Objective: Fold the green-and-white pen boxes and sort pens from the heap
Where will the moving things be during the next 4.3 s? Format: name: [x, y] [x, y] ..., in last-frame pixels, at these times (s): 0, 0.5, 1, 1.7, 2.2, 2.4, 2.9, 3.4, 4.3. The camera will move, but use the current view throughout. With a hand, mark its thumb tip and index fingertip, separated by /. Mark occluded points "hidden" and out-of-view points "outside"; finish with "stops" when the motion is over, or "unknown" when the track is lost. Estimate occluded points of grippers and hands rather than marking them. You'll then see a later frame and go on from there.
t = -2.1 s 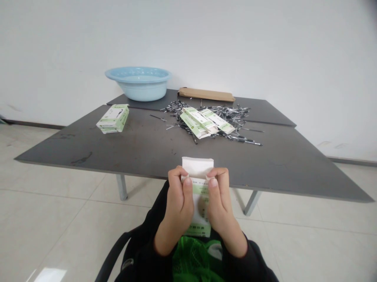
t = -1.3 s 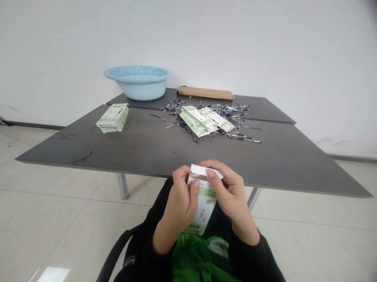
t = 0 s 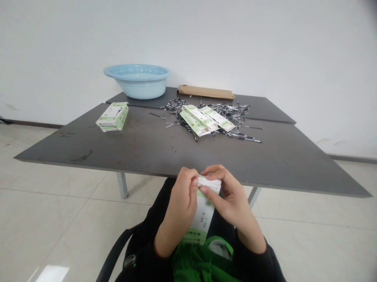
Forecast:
green-and-white pen box: [201, 210] [196, 211] [190, 212] [182, 183] [144, 155] [136, 154] [107, 148] [99, 134] [98, 128]
left hand: [194, 180]/[199, 182] [188, 180]/[197, 178] [187, 181]/[193, 183] [129, 193]/[133, 180] [151, 173]/[150, 164] [151, 171]/[146, 161] [117, 164]/[107, 155] [105, 147]/[96, 141] [111, 146]/[109, 142]
right hand: [204, 187]/[207, 184] [203, 187]/[207, 181] [201, 188]/[204, 186] [212, 194]/[209, 183] [166, 175]/[152, 174] [159, 175]/[144, 175] [165, 168]/[157, 169] [165, 171]/[157, 172] [203, 124]/[208, 115]

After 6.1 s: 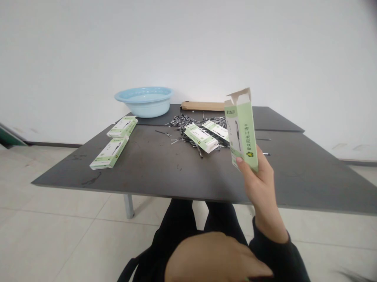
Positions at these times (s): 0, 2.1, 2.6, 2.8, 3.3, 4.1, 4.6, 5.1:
green-and-white pen box: [242, 132] [204, 165] [208, 170] [207, 169] [206, 169] [201, 165] [198, 163] [197, 164]
right hand: [238, 158]/[241, 140] [222, 184]/[218, 171] [226, 186]/[221, 175] [228, 189]/[221, 176] [223, 216]/[215, 181] [215, 198]/[213, 182] [212, 199]/[211, 182] [210, 202]/[208, 185]

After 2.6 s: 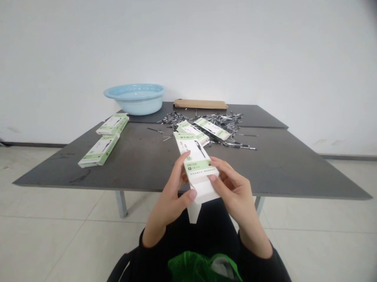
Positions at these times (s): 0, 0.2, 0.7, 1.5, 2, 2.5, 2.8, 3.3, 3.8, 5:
green-and-white pen box: [196, 161] [195, 161] [193, 161] [189, 157] [187, 155] [186, 156] [187, 159] [189, 161] [187, 162] [191, 159]
left hand: [199, 189]/[191, 154] [194, 183]/[189, 159] [192, 181]/[185, 165] [196, 190]/[187, 170] [193, 193]/[184, 172] [192, 195]/[182, 174] [190, 194]/[181, 172] [195, 190]/[182, 174] [188, 189]/[183, 175] [192, 191]/[183, 175]
right hand: [213, 177]/[209, 167] [215, 179]/[209, 168] [209, 204]/[203, 172] [203, 188]/[201, 174] [200, 189]/[199, 173] [198, 191]/[197, 176] [196, 193]/[197, 179] [208, 196]/[199, 175] [203, 197]/[200, 178] [197, 197]/[197, 182]

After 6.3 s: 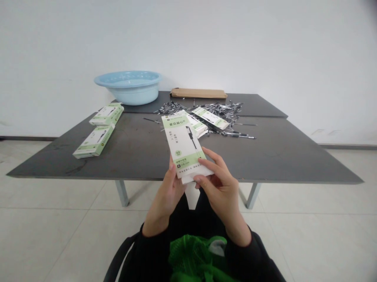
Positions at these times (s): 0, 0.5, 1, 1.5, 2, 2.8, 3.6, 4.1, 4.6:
green-and-white pen box: [184, 146] [174, 148] [176, 153] [176, 155] [176, 156] [186, 157] [185, 165] [174, 160] [174, 163]
left hand: [174, 161]/[182, 146] [166, 147]/[183, 145] [166, 148]/[187, 150] [167, 151]/[187, 152] [167, 153]/[186, 152] [179, 155]/[196, 152] [177, 159]/[195, 156] [165, 159]/[184, 149] [164, 161]/[184, 156]
right hand: [195, 179]/[197, 163] [183, 182]/[183, 170] [188, 186]/[183, 180] [189, 186]/[182, 181] [188, 187]/[175, 185] [187, 191]/[180, 196] [201, 199]/[189, 184] [199, 190]/[203, 178] [199, 188]/[197, 183]

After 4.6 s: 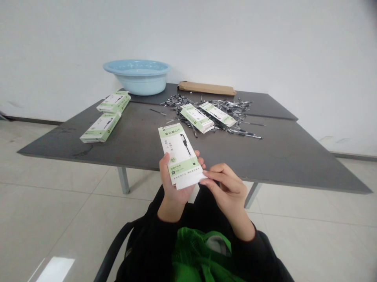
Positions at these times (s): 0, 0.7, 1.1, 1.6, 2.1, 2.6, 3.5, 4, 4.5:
green-and-white pen box: [180, 154] [179, 153] [176, 153] [168, 153] [168, 154] [162, 153] [165, 152] [166, 155] [181, 157]
left hand: [170, 150]/[190, 148] [170, 151]/[189, 148] [167, 153]/[185, 148] [163, 155]/[181, 149] [162, 162]/[182, 150] [162, 166]/[179, 149] [165, 163]/[180, 148] [160, 155]/[181, 153] [170, 148]/[192, 153]
right hand: [202, 180]/[202, 176] [206, 177]/[204, 175] [202, 175]/[204, 170] [192, 182]/[200, 165] [191, 183]/[199, 164] [189, 186]/[198, 165] [189, 190]/[198, 166] [189, 192]/[195, 174] [187, 192]/[192, 196]

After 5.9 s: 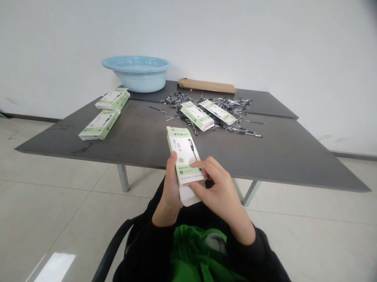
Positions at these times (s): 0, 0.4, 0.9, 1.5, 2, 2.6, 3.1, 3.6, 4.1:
green-and-white pen box: [185, 156] [173, 154] [186, 153] [207, 150] [206, 151] [203, 152] [205, 152] [204, 151] [202, 150]
left hand: [177, 151]/[195, 152] [163, 150]/[187, 152] [175, 149]/[196, 149] [190, 158]/[193, 144] [198, 172]/[199, 155] [196, 172]/[199, 167] [197, 194]/[200, 166] [196, 175]/[198, 165] [197, 180]/[197, 167]
right hand: [190, 180]/[190, 169] [190, 181]/[192, 170] [205, 180]/[201, 166] [206, 176]/[208, 155] [212, 176]/[210, 157] [209, 177]/[208, 158] [211, 196]/[211, 155] [207, 180]/[210, 155] [203, 181]/[208, 158]

